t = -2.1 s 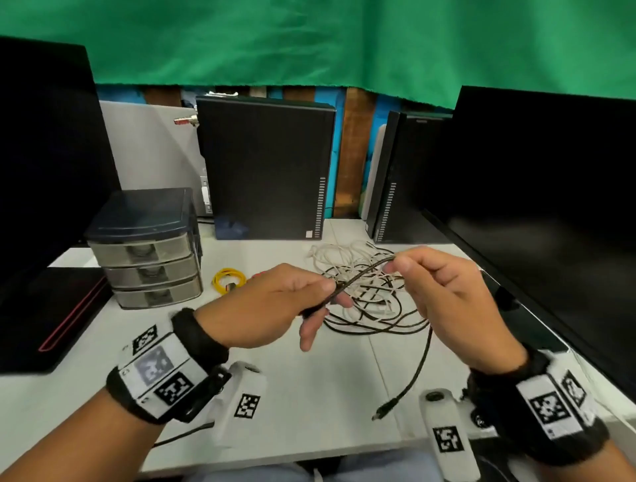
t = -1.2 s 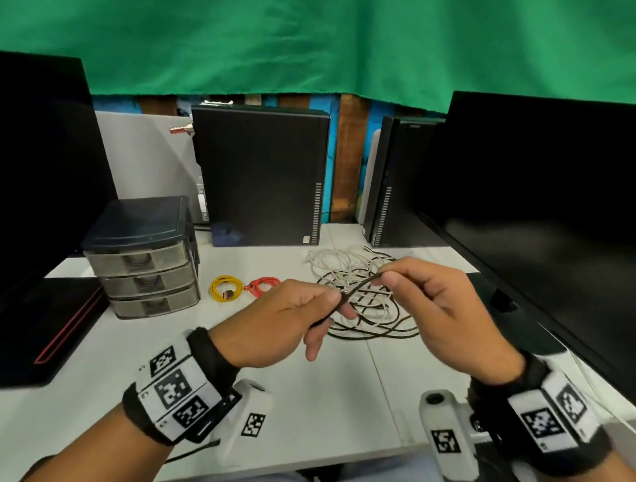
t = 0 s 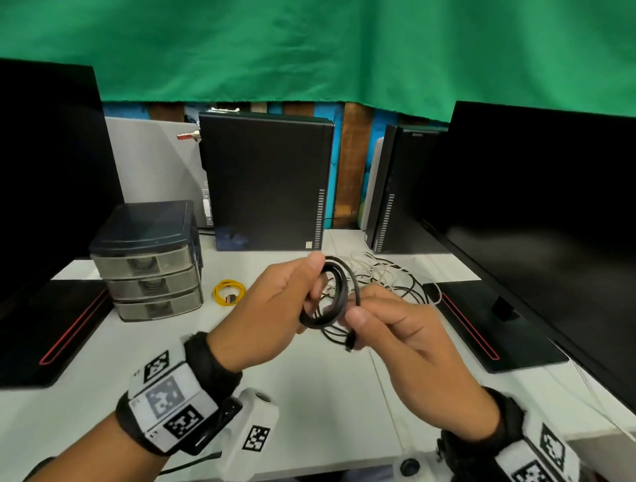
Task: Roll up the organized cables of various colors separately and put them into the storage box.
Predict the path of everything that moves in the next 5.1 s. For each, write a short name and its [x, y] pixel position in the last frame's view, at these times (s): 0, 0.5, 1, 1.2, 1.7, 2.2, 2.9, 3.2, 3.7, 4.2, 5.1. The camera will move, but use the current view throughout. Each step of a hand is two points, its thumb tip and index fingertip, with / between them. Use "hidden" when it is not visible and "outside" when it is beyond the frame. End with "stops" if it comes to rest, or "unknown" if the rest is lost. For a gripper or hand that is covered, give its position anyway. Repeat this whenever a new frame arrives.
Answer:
short black USB cable: [334, 294] [338, 304] [343, 306] [333, 302] [322, 293] [275, 349] [214, 320] stops
long black USB cable: [399, 286] [399, 286] [399, 286] [399, 286] [399, 286] [399, 286] [399, 286] [399, 286] [403, 295] [391, 260] [327, 213]
left hand: [324, 245]/[313, 301] [329, 265]/[327, 318] [340, 282]/[325, 307] [330, 274]/[311, 301] [305, 257]/[301, 290] [241, 260]/[230, 281] [240, 247]/[234, 258] [316, 313]/[313, 319] [351, 255]/[362, 262] [418, 28]/[430, 45] [302, 18]/[319, 38]
right hand: [350, 313]/[341, 342] [346, 317]/[312, 319] [339, 315]/[337, 275] [331, 329]/[341, 277] [314, 301]/[325, 272] [285, 343]/[293, 333] [272, 349]/[279, 350] [367, 324]/[367, 329] [389, 299]/[389, 301] [378, 206]/[380, 196] [418, 131]/[415, 151]

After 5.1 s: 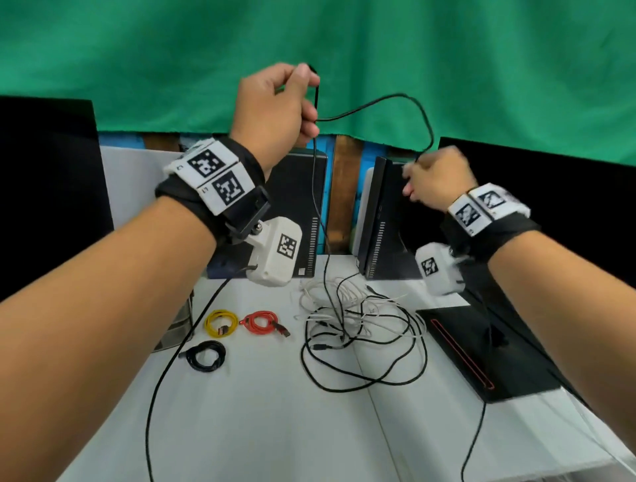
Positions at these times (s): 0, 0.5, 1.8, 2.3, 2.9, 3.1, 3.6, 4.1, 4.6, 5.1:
long black USB cable: [326, 248] hidden [367, 353] [317, 346] [328, 340] [314, 348] [340, 351] [336, 330] [281, 374] [327, 327]

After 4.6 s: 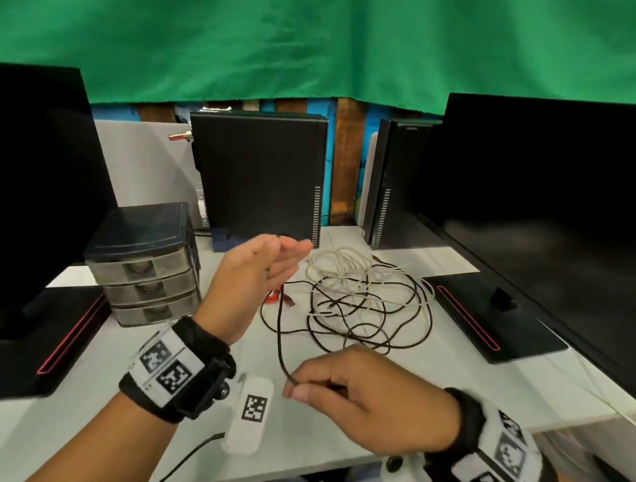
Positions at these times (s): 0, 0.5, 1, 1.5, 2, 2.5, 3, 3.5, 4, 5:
long black USB cable: [281, 333] [326, 288] [349, 307] [293, 287] [340, 294] [294, 314] [340, 278] [323, 298] [340, 302] [301, 247]
left hand: [273, 238]/[300, 244] [322, 254]/[356, 267] [341, 290]/[365, 310] [297, 246]/[326, 261] [325, 276]/[332, 314] [282, 270]/[301, 279] [340, 267]/[372, 264] [326, 283]/[331, 309] [326, 296]/[327, 322] [282, 215]/[322, 228]
right hand: [294, 382]/[288, 393] [336, 322]/[323, 330] [389, 272]/[375, 284] [300, 366]/[283, 367] [394, 282]/[393, 290] [343, 354]/[338, 359] [381, 286]/[370, 283] [337, 324]/[330, 337] [376, 292]/[364, 289] [337, 305]/[319, 292]

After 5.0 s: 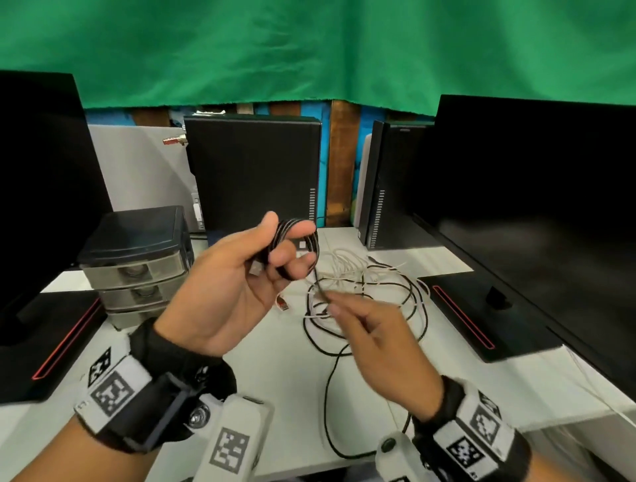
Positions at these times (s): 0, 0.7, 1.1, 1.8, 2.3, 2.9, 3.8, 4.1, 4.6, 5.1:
long black USB cable: [293, 248] [317, 263] [307, 281] [298, 264] [319, 277] [324, 300] [333, 317] [340, 320] [346, 325] [331, 305]
left hand: [273, 217]/[313, 230] [312, 240]/[362, 262] [308, 265]/[313, 307] [301, 238]/[317, 276] [316, 262]/[354, 278] [317, 281]/[309, 325] [347, 285]/[358, 326] [360, 310]/[357, 315] [350, 288]/[350, 334] [342, 280]/[328, 304]
right hand: [331, 306]/[312, 293] [356, 282]/[336, 273] [325, 323]/[317, 339] [304, 350]/[287, 360] [355, 285]/[339, 290] [352, 290]/[338, 300] [354, 284]/[340, 297] [360, 280]/[351, 300] [366, 299]/[349, 303] [348, 293]/[330, 303]

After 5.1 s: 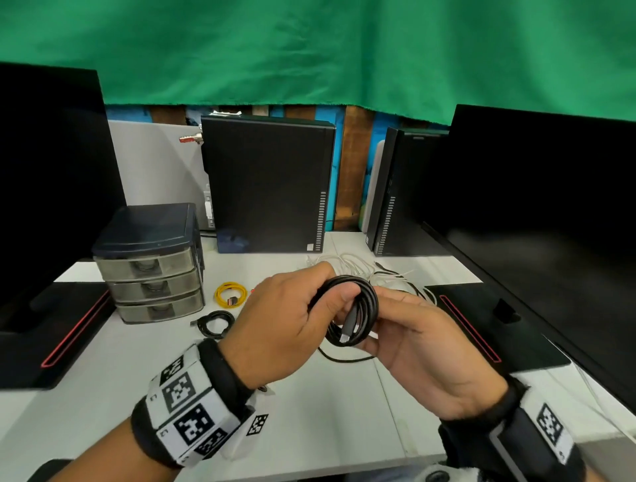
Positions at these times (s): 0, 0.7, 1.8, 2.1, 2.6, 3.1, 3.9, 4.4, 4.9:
long black USB cable: [345, 310] [347, 312] [336, 295] [328, 301] [297, 286] [278, 327] [256, 317] stops
white cable: hidden hidden hidden hidden hidden [344, 288] [344, 288] [350, 293] [368, 305]
left hand: [355, 286]/[339, 309] [363, 299]/[339, 308] [348, 282]/[342, 298] [333, 282]/[335, 304] [299, 278]/[289, 283] [236, 233]/[225, 233] [299, 332]/[304, 340] [320, 323]/[320, 304] [363, 313]/[360, 338]
right hand: [359, 298]/[340, 307] [362, 331]/[345, 310] [361, 297]/[367, 303] [355, 292]/[347, 283] [308, 282]/[296, 277] [289, 314]/[278, 318] [356, 336]/[356, 341] [353, 369]/[357, 364] [365, 306]/[357, 330]

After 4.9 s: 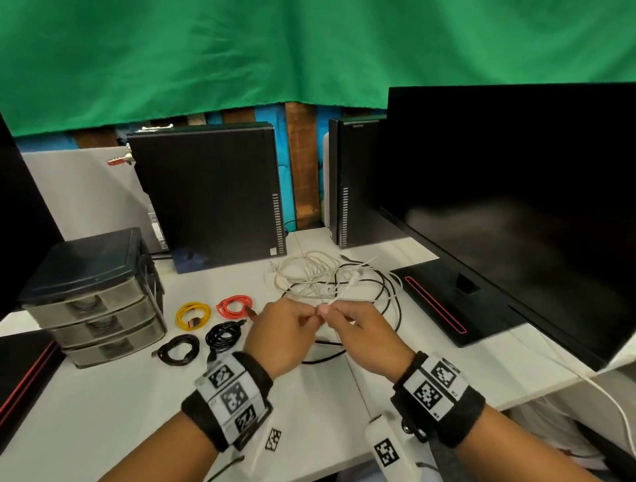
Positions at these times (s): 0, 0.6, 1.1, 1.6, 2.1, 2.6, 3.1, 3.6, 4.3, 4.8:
white cable: [323, 303] [301, 319] [238, 318] [269, 309] [288, 330] [248, 300] [282, 327] [284, 294] [264, 341] [275, 333]
left hand: [321, 312]/[321, 338] [297, 312]/[276, 351] [205, 247]/[229, 265] [264, 273]/[303, 289] [286, 312]/[314, 341] [230, 262]/[266, 263] [291, 337]/[255, 357] [226, 302]/[205, 330] [276, 303]/[275, 353] [281, 304]/[279, 354]
right hand: [321, 305]/[318, 330] [300, 318]/[301, 334] [267, 396]/[253, 392] [308, 310]/[291, 320] [310, 313]/[297, 321] [267, 373]/[251, 372] [330, 308]/[330, 311] [369, 252]/[372, 272] [279, 339]/[273, 323] [284, 329]/[279, 344]

